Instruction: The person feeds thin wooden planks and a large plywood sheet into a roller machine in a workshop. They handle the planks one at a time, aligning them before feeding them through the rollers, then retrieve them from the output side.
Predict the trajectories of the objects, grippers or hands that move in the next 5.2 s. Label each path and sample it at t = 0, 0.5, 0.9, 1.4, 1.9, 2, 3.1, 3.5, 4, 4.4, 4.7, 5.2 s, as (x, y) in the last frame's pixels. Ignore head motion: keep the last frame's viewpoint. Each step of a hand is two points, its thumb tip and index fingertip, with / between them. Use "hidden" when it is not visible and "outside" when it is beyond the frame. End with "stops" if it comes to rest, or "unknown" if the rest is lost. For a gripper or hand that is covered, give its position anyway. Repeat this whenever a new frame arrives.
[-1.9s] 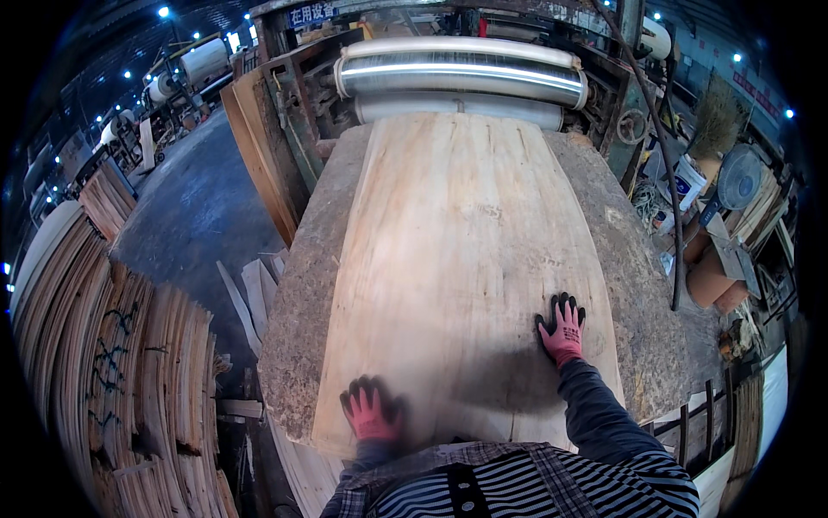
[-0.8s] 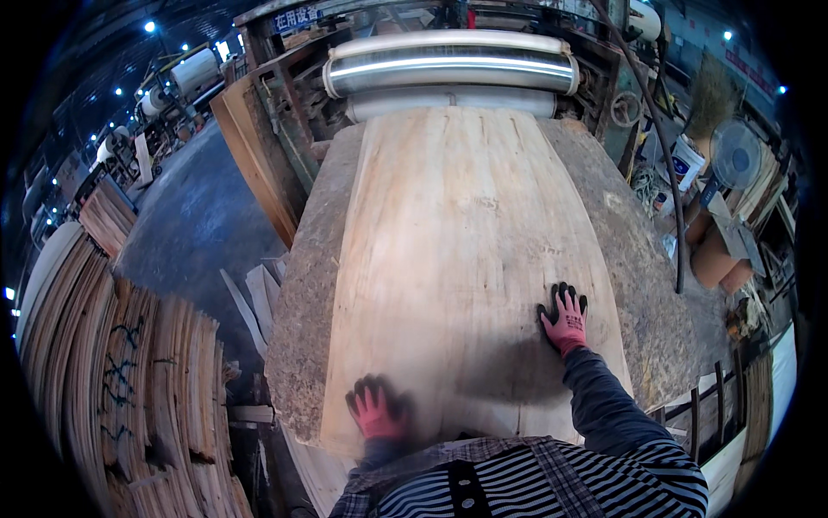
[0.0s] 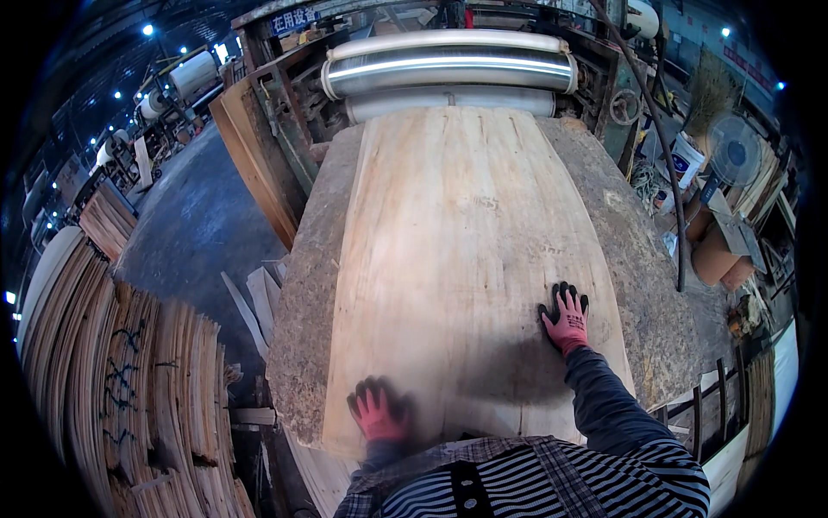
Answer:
large pale plywood sheet: (466, 240) (466, 240) (467, 240) (465, 239) (494, 256) (495, 255) (485, 254) (499, 251) (519, 242) stops
left hand: (407, 408)/(381, 384) (407, 406)/(379, 386) (407, 406)/(380, 389) (407, 406)/(379, 387) (395, 406)/(370, 384) (393, 406)/(368, 384) (390, 406)/(366, 384) (396, 401)/(374, 379) (397, 392)/(381, 377) stops

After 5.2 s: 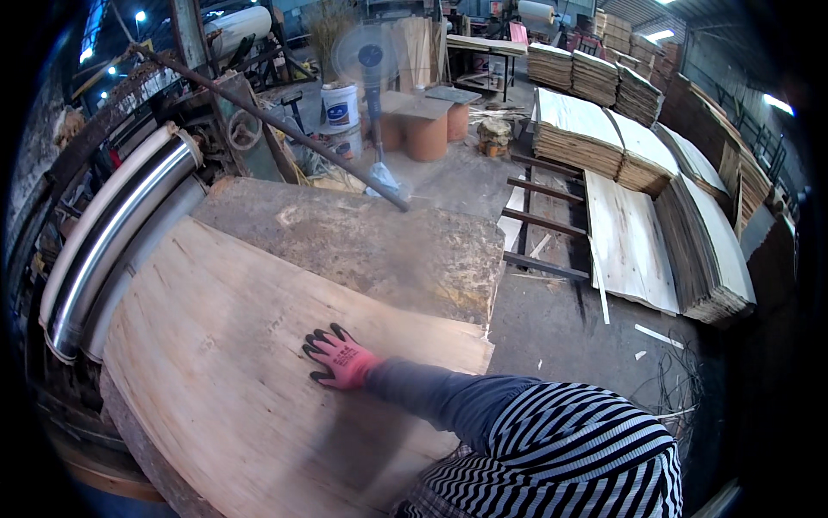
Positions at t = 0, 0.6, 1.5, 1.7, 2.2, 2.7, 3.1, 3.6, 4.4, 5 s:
large pale plywood sheet: (246, 355) (246, 356) (247, 367) (226, 386) (224, 392) (223, 392) (224, 393) (224, 394) (230, 391) (231, 387)

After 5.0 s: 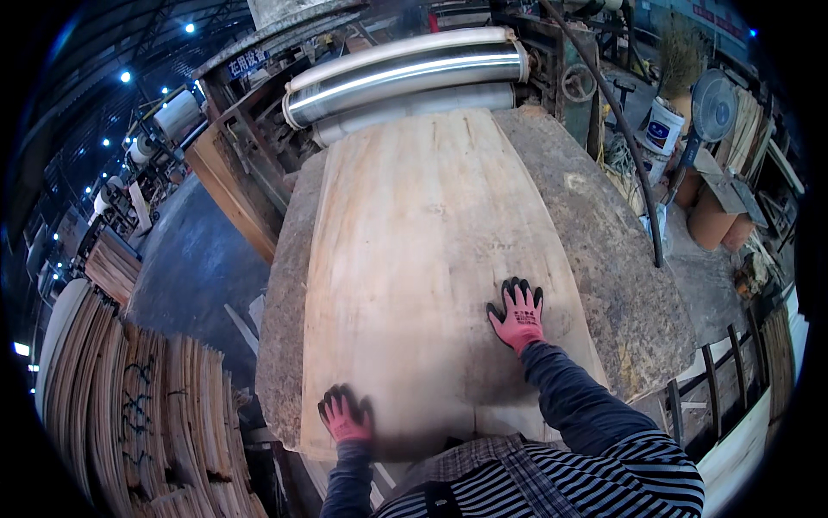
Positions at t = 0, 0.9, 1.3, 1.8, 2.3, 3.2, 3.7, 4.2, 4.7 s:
large pale plywood sheet: (426, 250) (428, 251) (429, 252) (429, 263) (415, 270) (425, 254) stops
right hand: (493, 313)/(509, 287) (493, 313)/(509, 286) (493, 313)/(508, 287) (474, 290)/(484, 258) unknown

